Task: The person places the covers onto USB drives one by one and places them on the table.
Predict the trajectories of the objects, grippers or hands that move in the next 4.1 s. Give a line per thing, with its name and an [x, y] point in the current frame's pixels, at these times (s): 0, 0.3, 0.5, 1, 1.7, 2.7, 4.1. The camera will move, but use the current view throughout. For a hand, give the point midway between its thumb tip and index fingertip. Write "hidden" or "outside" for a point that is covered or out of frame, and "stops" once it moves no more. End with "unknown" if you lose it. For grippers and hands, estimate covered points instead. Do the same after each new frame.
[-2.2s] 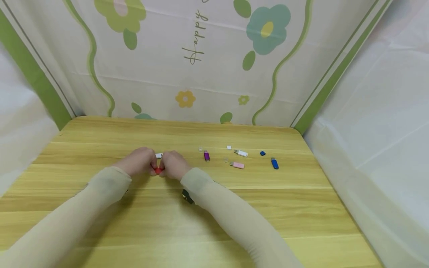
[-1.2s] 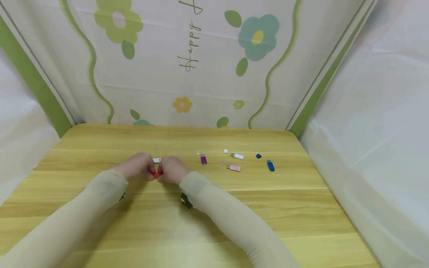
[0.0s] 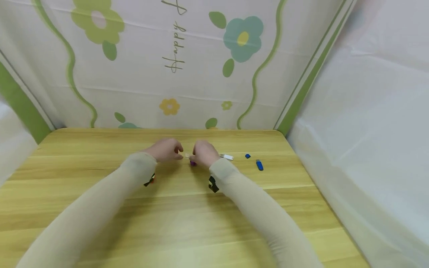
purple USB drive: [192, 162] [193, 160] [193, 158] [195, 159] [199, 164] [211, 182] [200, 200]
clear USB cap: [186, 155] [187, 155] [187, 155] [189, 157] [184, 161] hidden [181, 199]
left hand: [181, 156] [185, 154] [187, 155] [187, 157] [182, 163] [177, 187] [181, 204]
right hand: [191, 160] [192, 163] [192, 163] [195, 161] [200, 168] [210, 186] [198, 204]

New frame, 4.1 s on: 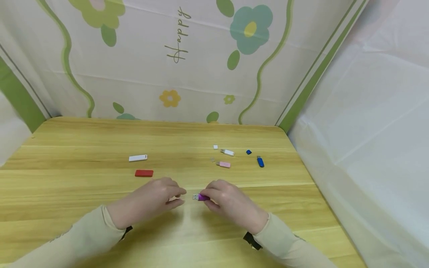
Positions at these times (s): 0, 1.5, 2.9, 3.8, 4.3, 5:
purple USB drive: [202, 197] [198, 200] [197, 197] [195, 197] stops
right hand: [201, 201] [196, 205] [195, 201] [194, 201] stops

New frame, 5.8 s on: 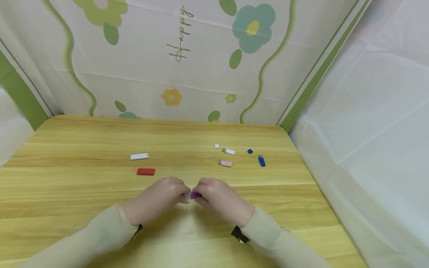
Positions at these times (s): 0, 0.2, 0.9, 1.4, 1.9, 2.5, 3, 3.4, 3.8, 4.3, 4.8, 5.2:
purple USB drive: [194, 195] [195, 190] [188, 155] [182, 149] stops
clear USB cap: [188, 195] [189, 190] [184, 155] [178, 150] [176, 150] hidden hidden hidden hidden hidden [174, 151] [174, 151]
left hand: [187, 202] [187, 197] [181, 160] [177, 152] [173, 153] [172, 153] [171, 152] [172, 153] [173, 154] [173, 155] [173, 152] [198, 154]
right hand: [192, 199] [193, 194] [186, 158] [180, 152] [178, 153] [178, 154] [179, 154] [179, 154] [179, 155] [179, 155] [196, 148] [223, 148]

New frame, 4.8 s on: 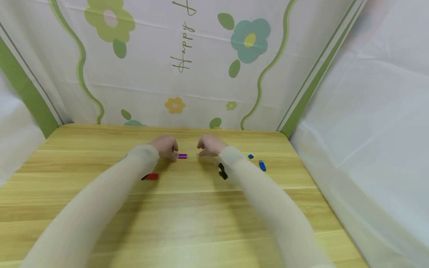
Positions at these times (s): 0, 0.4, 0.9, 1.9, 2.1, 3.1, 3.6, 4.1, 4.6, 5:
pink USB drive: [229, 168] [229, 168] [228, 168] [227, 169] [229, 169] [221, 185] [212, 195] [200, 200] stops
clear USB cap: hidden [217, 165] [217, 165] hidden hidden [194, 189] [190, 193] [190, 196] stops
left hand: [176, 157] [199, 158] [217, 163] [215, 165] [215, 165] [192, 194] [187, 196] [183, 198] [182, 200] [187, 203]
right hand: [198, 152] [224, 152] [227, 166] [227, 172] [231, 173] [222, 190] [210, 199] [200, 205] [197, 205] [196, 203]

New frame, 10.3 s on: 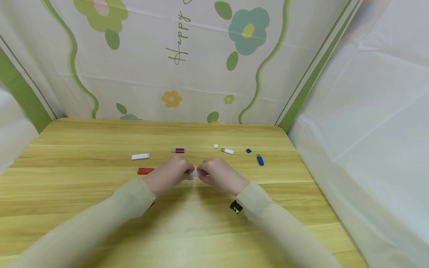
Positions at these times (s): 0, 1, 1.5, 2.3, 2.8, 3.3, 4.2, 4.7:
pink USB drive: [196, 173] [190, 158] [187, 163] [187, 167] stops
clear USB cap: [192, 173] [186, 158] [183, 163] hidden hidden hidden hidden hidden
left hand: [193, 180] [185, 160] [181, 166] [179, 168] [181, 169] stops
right hand: [196, 177] [189, 160] [186, 166] [187, 170] stops

